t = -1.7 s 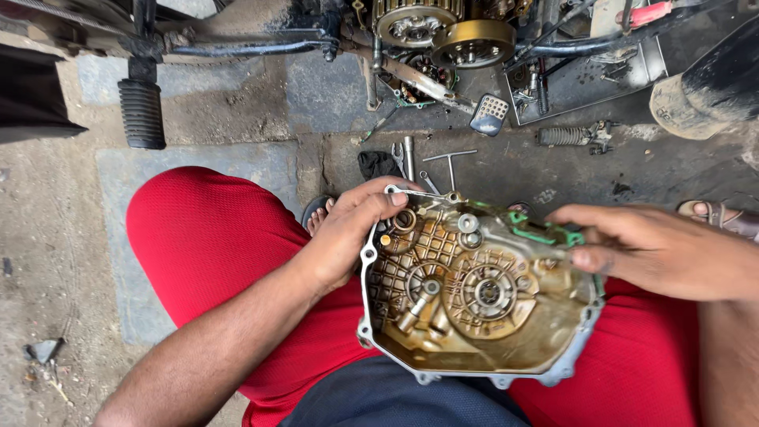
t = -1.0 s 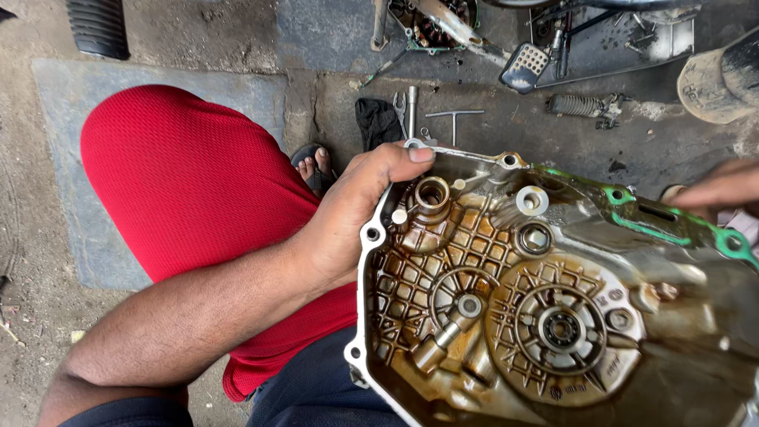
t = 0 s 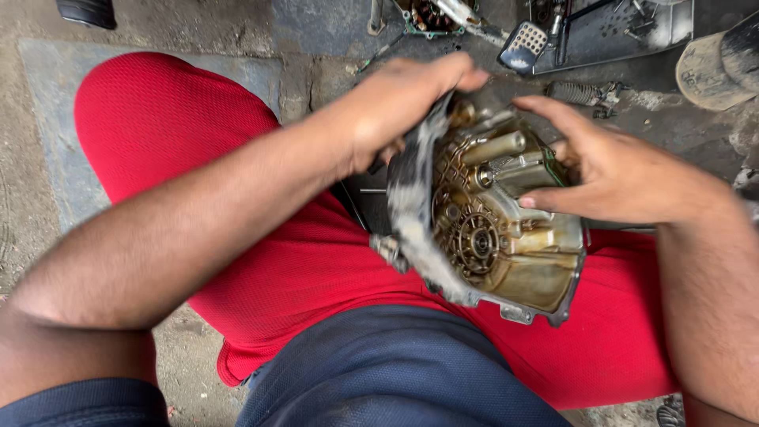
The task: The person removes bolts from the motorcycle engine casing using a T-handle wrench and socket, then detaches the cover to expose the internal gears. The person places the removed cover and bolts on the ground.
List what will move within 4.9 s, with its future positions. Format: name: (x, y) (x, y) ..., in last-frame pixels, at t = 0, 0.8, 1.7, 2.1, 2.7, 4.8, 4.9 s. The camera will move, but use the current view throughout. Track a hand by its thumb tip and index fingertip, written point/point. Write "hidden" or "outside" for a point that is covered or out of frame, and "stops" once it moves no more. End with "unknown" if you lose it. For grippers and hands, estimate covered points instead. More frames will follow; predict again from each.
large oily clutch cover: (486, 213) (456, 135) (455, 115) (461, 116) (438, 111) hidden (456, 3)
left hand: (467, 68)/(470, 103) (393, 22)/(440, 16) outside/(487, 28) outside/(493, 27) outside/(468, 39) unknown
right hand: (532, 203)/(523, 107) (548, 240)/(543, 164) (483, 244)/(475, 167) (478, 231)/(476, 166) outside/(634, 98) outside outside

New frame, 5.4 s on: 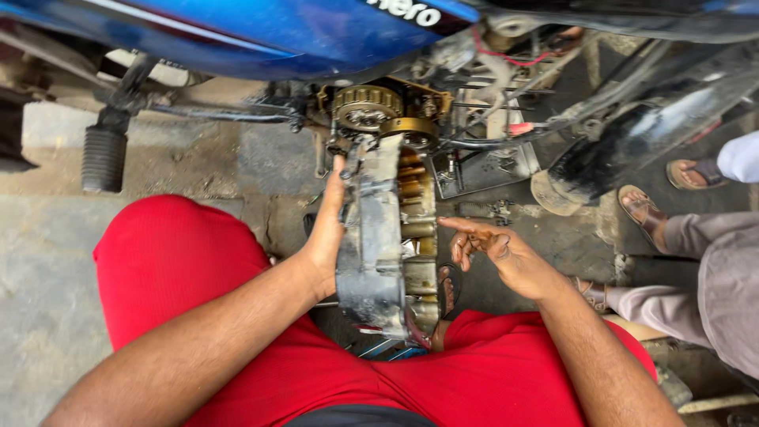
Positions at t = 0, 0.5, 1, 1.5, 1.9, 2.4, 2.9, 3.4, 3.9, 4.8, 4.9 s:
large oily clutch cover: (385, 237) (379, 246) (381, 248) (346, 259) (303, 258) (300, 275) (322, 255) (371, 181) (376, 165) stops
stator cover with copper coils: (352, 158) (352, 158) (352, 158) (352, 158) (352, 158) (352, 158) (389, 180) (511, 281) (505, 276) (499, 276) (499, 276)
dark cloth rag: (310, 223) (310, 223) (310, 223) (310, 223) (310, 223) (310, 223) (310, 223) (310, 223) (310, 223) (352, 236) (353, 250)
left hand: (333, 161)/(404, 188) (335, 160)/(409, 184) (344, 162)/(416, 180) (293, 191)/(369, 209) (235, 226)/(306, 223) (219, 231)/(291, 232) (275, 210)/(314, 227) (327, 167)/(361, 178) (345, 165)/(339, 168) (352, 227)/(334, 234) (341, 238)/(364, 245)
right hand: (503, 243)/(441, 224) (483, 233)/(443, 211) (466, 243)/(458, 218) (412, 297)/(407, 289) (367, 214)/(375, 222) (359, 166)/(352, 172) (398, 187)/(395, 194) (529, 272)/(537, 283) (512, 264)/(527, 267) (366, 239)/(349, 239) (350, 233)/(331, 233)

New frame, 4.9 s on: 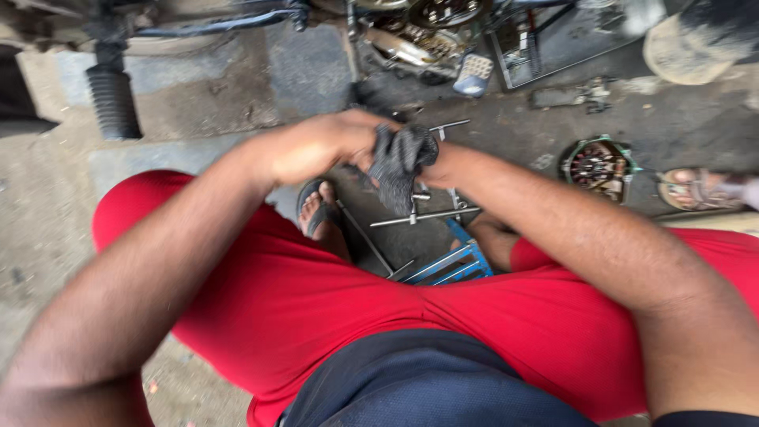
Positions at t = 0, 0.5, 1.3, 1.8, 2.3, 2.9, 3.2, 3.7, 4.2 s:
large oily clutch cover: (413, 50) (413, 50) (413, 50) (389, 60) (386, 76) (399, 84) (401, 85) (413, 88) (413, 88)
dark cloth rag: (401, 161) (359, 62) (283, 159) (286, 177) (311, 158) (327, 160) (327, 159) (325, 148) (317, 143)
left hand: (369, 150)/(399, 154) (370, 81)/(362, 39) (273, 144)/(257, 145) (257, 155)/(251, 148) (272, 152)/(257, 140) (275, 154)/(265, 140) (275, 153)/(264, 142) (276, 154)/(264, 136) (287, 145)/(280, 137)
right hand: (390, 142)/(370, 146) (359, 141)/(356, 124) (439, 127)/(444, 116) (421, 101)/(413, 88) (429, 130)/(409, 80) (432, 118)/(421, 97) (440, 119)/(419, 104) (434, 102)/(419, 65) (513, 144)/(488, 114)

